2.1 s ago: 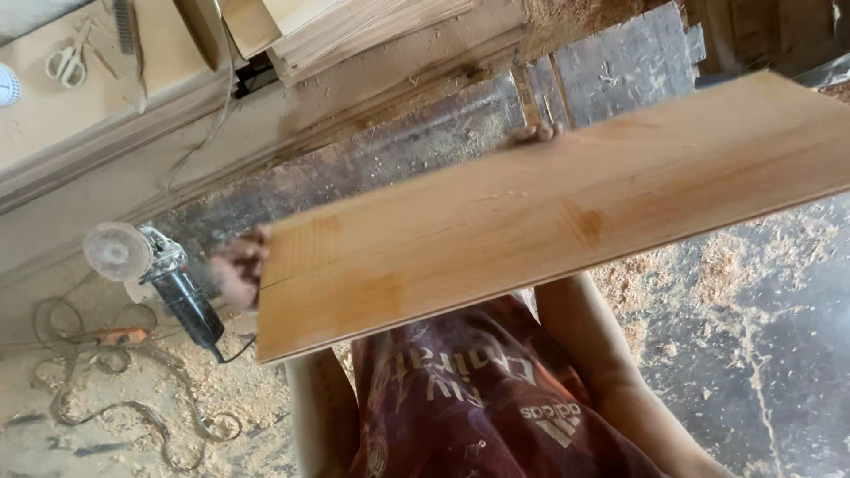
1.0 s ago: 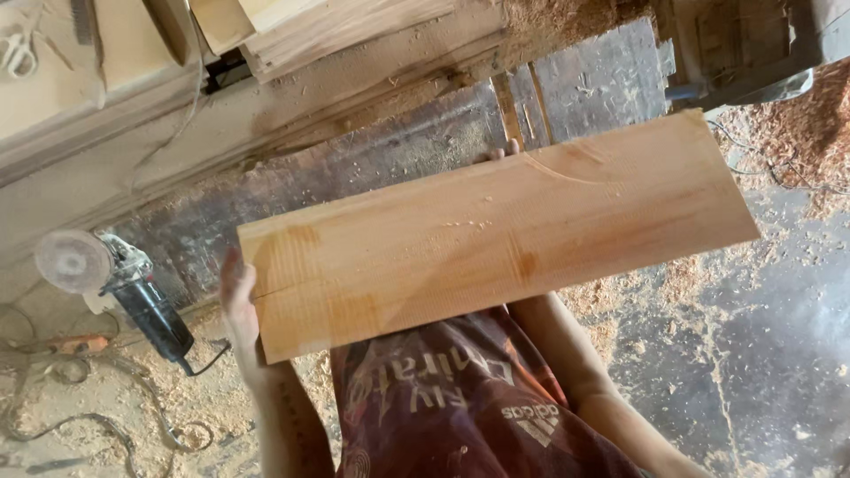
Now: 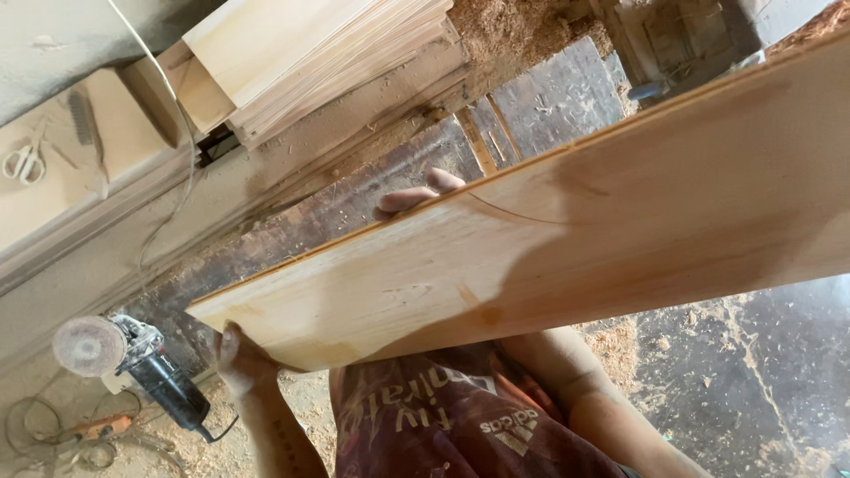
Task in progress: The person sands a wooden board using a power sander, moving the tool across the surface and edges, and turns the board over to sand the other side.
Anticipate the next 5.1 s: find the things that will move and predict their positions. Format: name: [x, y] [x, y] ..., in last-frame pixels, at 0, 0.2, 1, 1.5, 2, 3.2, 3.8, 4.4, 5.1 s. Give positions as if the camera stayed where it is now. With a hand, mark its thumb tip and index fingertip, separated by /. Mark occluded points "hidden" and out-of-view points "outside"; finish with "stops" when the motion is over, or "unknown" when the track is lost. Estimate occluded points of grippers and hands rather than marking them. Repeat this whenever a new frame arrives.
light wooden board: [518, 252] [516, 252] [464, 198] [390, 219] [392, 188] [367, 185] [320, 220] stops
black power disc sander: [146, 369] [146, 369] [146, 369] [146, 369] [146, 369] [146, 369] [146, 369] [175, 378] [289, 247]
left hand: [236, 327]/[228, 299] [249, 319]/[239, 292] [260, 322]/[262, 317] [246, 293]/[240, 291] [333, 281]/[296, 256] [371, 273]/[315, 238] [248, 354]/[194, 376] [263, 362]/[235, 361] [377, 296]/[350, 259]
right hand: [504, 213]/[434, 171] [496, 210]/[426, 169] [514, 181]/[468, 149] [484, 217]/[459, 206] [434, 210]/[448, 186] [381, 222]/[386, 170] [473, 188]/[489, 197] [463, 205]/[469, 212] [367, 224]/[361, 206]

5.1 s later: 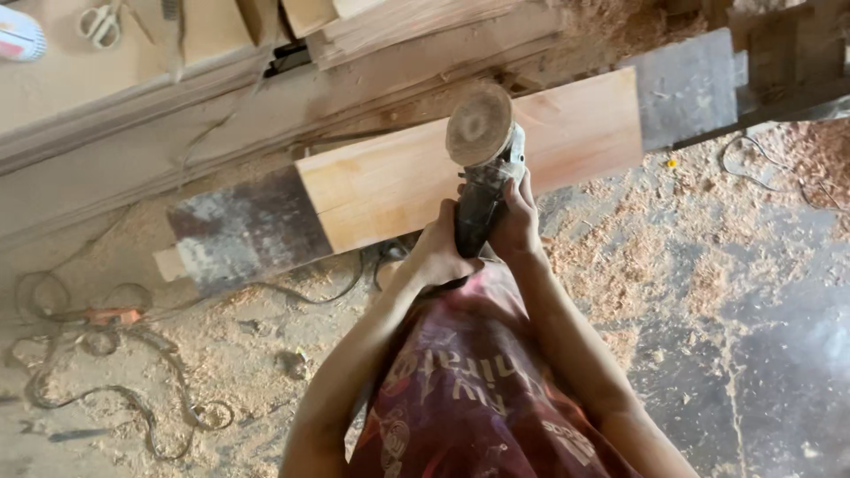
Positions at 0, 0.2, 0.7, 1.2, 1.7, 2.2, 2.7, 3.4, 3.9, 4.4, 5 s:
black power disc sander: [485, 175] [524, 172] [551, 170] [527, 204] [515, 208] [522, 203] [534, 204] [503, 211] [403, 210] [418, 215] [530, 187]
left hand: [483, 258]/[459, 209] [512, 251]/[488, 209] [539, 255]/[521, 192] [522, 294]/[510, 219] [516, 291]/[507, 220] [519, 288]/[518, 223] [520, 293]/[523, 223] [518, 309]/[519, 246] [472, 264]/[408, 225] [486, 275]/[434, 233] [563, 264]/[524, 218]
right hand: [511, 178]/[500, 155] [547, 174]/[528, 158] [599, 181]/[530, 167] [548, 223]/[506, 197] [546, 202]/[548, 200] [556, 193]/[568, 198] [640, 172]/[645, 180] [564, 185]/[493, 188] [424, 223]/[422, 212] [429, 232]/[437, 234] [531, 200]/[526, 205]

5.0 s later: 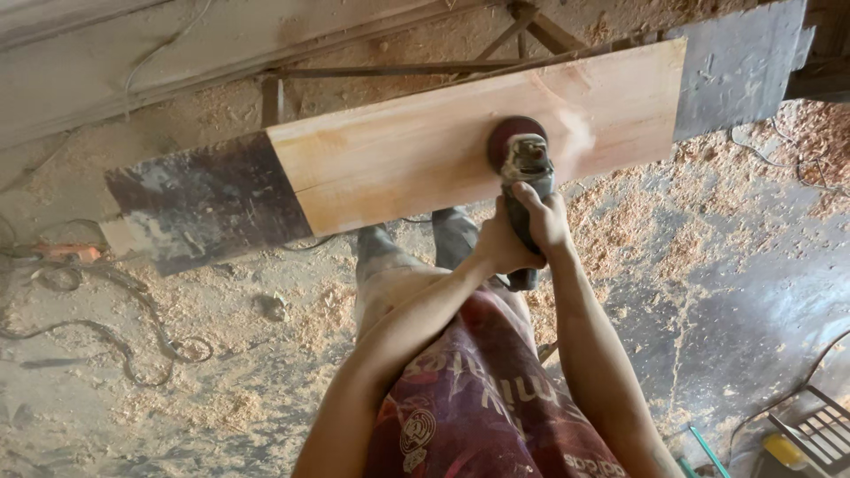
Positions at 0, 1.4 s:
black power disc sander: [526, 186] [357, 193]
left hand: [544, 263]/[508, 201] [408, 253]/[357, 199]
right hand: [521, 188]/[514, 188] [349, 200]/[360, 201]

